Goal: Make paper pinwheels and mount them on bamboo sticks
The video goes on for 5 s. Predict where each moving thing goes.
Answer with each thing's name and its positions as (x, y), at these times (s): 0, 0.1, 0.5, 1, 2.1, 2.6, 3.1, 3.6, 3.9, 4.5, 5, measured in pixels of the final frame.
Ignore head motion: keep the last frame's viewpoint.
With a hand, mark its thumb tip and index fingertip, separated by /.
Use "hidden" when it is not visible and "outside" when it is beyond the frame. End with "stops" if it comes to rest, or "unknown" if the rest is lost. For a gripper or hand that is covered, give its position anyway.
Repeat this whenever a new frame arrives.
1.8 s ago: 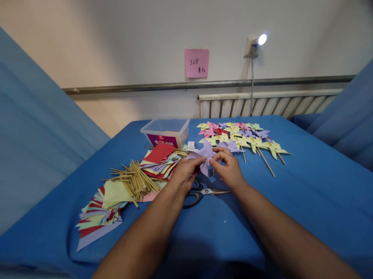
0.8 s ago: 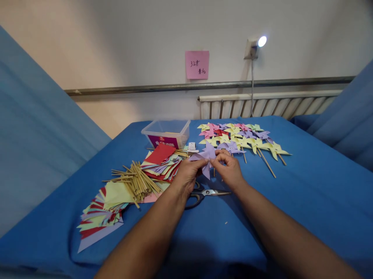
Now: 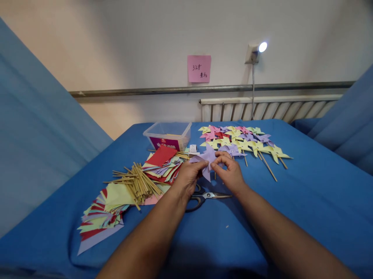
purple paper pinwheel: (207, 161) (208, 161) (208, 161) (209, 161) (208, 160) (209, 162) (212, 167) (211, 167) (210, 168) (183, 144) (184, 145)
left hand: (211, 163)/(209, 159) (210, 162)/(209, 159) (212, 163)/(210, 159) (213, 163)/(210, 159) (212, 163)/(211, 159) (214, 165)/(212, 161) (213, 170)/(209, 169) (213, 170)/(208, 172) (212, 171)/(207, 173) (185, 147)/(180, 150) (186, 147)/(180, 151)
right hand: (212, 164)/(214, 168) (213, 164)/(214, 167) (213, 164)/(215, 168) (213, 163)/(215, 168) (213, 162)/(216, 159) (212, 163)/(215, 157) (212, 169)/(215, 159) (212, 169)/(214, 160) (210, 170)/(212, 161) (207, 168)/(206, 167) (195, 163)/(193, 163)

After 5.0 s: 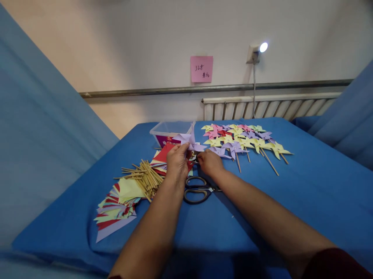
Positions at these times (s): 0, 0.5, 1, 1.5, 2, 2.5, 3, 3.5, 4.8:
purple paper pinwheel: (189, 141) (190, 143) (190, 142) (190, 142) (190, 142) (191, 143) (194, 143) (198, 145) (201, 146)
small metal pin: hidden hidden hidden hidden hidden hidden (203, 170) (213, 173) hidden
left hand: (191, 144)/(186, 147) (191, 144)/(187, 147) (191, 144)/(187, 148) (191, 144)/(186, 148) (192, 144)/(187, 147) (192, 145)/(188, 147) (196, 145)/(191, 148) (200, 147)/(196, 149) (202, 147)/(199, 149)
right hand: (200, 159)/(197, 160) (198, 160)/(197, 161) (200, 160)/(198, 160) (200, 159)/(200, 160) (202, 159)/(200, 161) (199, 156)/(201, 161) (204, 169)/(208, 173) (215, 171)/(214, 172) (213, 172)/(213, 173)

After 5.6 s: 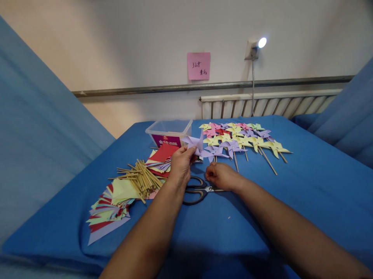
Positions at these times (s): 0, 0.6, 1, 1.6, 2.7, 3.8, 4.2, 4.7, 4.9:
purple paper pinwheel: (197, 146) (198, 146) (198, 145) (200, 147) (206, 149) (208, 149) (210, 149) (212, 150) (213, 150)
left hand: (199, 148)/(196, 149) (199, 147)/(196, 149) (199, 147)/(196, 149) (199, 149)/(198, 150) (207, 153)/(206, 155) (208, 154)/(209, 156) stops
right hand: (210, 178)/(208, 180) (210, 176)/(209, 178) (211, 176)/(211, 176) (213, 176)/(209, 177) (212, 155)/(209, 155) (214, 155)/(211, 156) (214, 154)/(213, 155) (212, 153)/(217, 139) (211, 153)/(213, 151)

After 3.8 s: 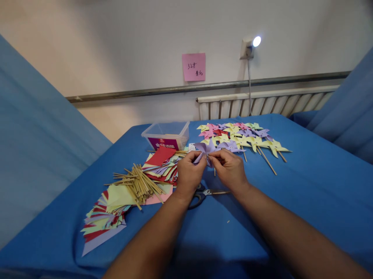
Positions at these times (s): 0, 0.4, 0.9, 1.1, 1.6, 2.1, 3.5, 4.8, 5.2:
purple paper pinwheel: (205, 151) (207, 152) (209, 153) (210, 153) (210, 153) (210, 154) (211, 155) (218, 151) (216, 156)
left hand: (206, 156)/(206, 158) (205, 158)/(206, 156) (206, 157)/(207, 158) (207, 157)/(207, 157) (208, 158)/(207, 157) (209, 158)/(206, 157) (209, 158)/(209, 158) (210, 162)/(209, 150) (209, 164)/(213, 155)
right hand: (211, 158)/(208, 158) (211, 156)/(210, 157) (209, 156)/(214, 141) (209, 156)/(210, 153) (209, 157)/(211, 155) (209, 157)/(211, 154) (209, 156)/(211, 153) (215, 151)/(218, 150) (214, 153)/(213, 154)

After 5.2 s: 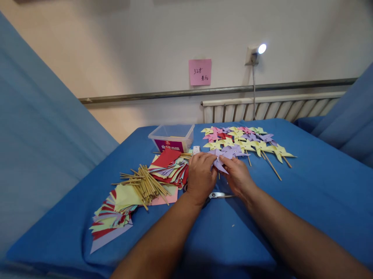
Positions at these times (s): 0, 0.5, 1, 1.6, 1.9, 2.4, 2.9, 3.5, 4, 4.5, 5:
purple paper pinwheel: (221, 159) (209, 154) (181, 142) (181, 144) (181, 143) (180, 142) (194, 148) (208, 153) stops
bamboo stick: hidden hidden hidden hidden hidden (197, 155) (215, 159) (234, 154) (233, 151) (223, 176) (215, 177)
left hand: (215, 166)/(219, 158) (211, 159)/(210, 159) (183, 143)/(180, 146) (182, 145)/(181, 149) (183, 145)/(181, 147) (181, 144)/(180, 146) (197, 149)/(194, 151) (209, 154)/(208, 153) (209, 154)/(207, 155) (208, 156)/(205, 156) (212, 158)/(209, 158)
right hand: (220, 156)/(219, 157) (214, 159)/(211, 160) (206, 163)/(203, 161) (187, 158)/(185, 157) (182, 157)/(180, 155) (201, 154)/(200, 155) (220, 159)/(222, 163) (230, 152)/(233, 154) (233, 149)/(233, 151) (220, 160)/(219, 162) (213, 166)/(214, 169)

